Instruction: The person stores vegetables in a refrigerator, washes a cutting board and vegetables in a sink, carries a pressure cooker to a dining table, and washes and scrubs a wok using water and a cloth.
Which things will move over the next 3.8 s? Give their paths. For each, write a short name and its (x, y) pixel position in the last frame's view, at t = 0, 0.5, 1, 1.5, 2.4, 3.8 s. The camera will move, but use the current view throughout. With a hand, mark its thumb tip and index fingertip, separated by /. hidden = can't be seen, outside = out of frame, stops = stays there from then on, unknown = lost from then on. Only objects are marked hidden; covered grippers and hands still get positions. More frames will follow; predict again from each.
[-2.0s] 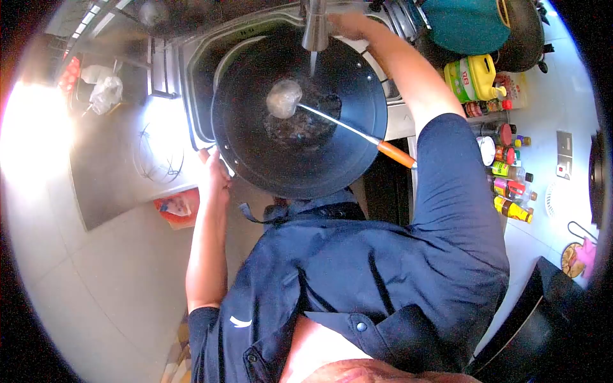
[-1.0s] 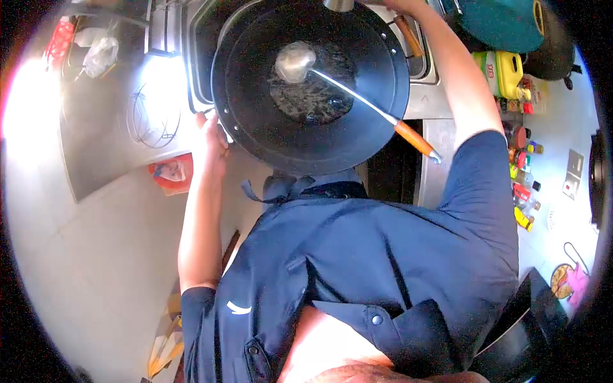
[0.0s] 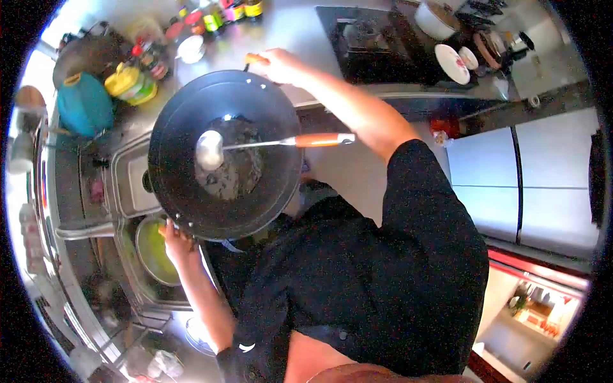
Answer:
black wok with wooden handles: (225, 154) (318, 82) (351, 63) (382, 68) (393, 53) (393, 53)
steel ladle with wooden handle: (271, 144) (390, 68) (406, 64) (417, 85) (424, 62) (424, 62)
pink cloth: (539, 330) (539, 330) (539, 330) (539, 330) (539, 330) (405, 5)
left hand: (167, 218)/(173, 228) (218, 114)/(220, 127) (264, 61)/(262, 69) (313, 53)/(308, 62) (277, 98)/(282, 100) (259, 128)/(264, 124)
right hand: (253, 66)/(258, 69) (379, 17)/(381, 30) (418, 28)/(419, 41) (445, 54)/(445, 61) outside outside

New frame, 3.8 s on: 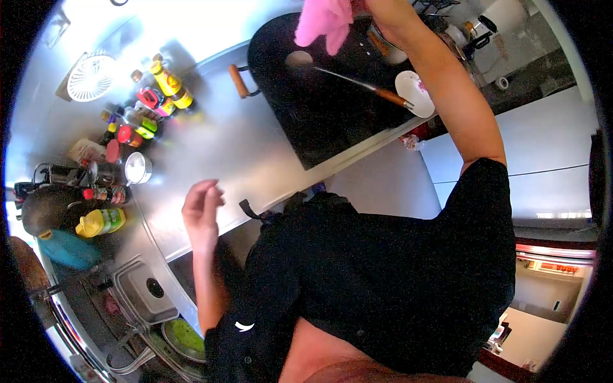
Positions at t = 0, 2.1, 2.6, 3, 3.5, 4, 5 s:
steel ladle with wooden handle: (351, 81) (359, 101) (365, 182) (301, 171) (307, 150) (306, 161) (303, 153)
pink cloth: (324, 21) (321, 97) (321, 97) (325, 118) (382, 126) (348, 102) (311, 105)
left hand: (215, 190)/(217, 183) (403, 164)/(422, 148) (373, 211)/(383, 206) (244, 184)/(237, 167) (263, 149)/(262, 138) (268, 167)/(269, 151) (279, 156)/(282, 144)

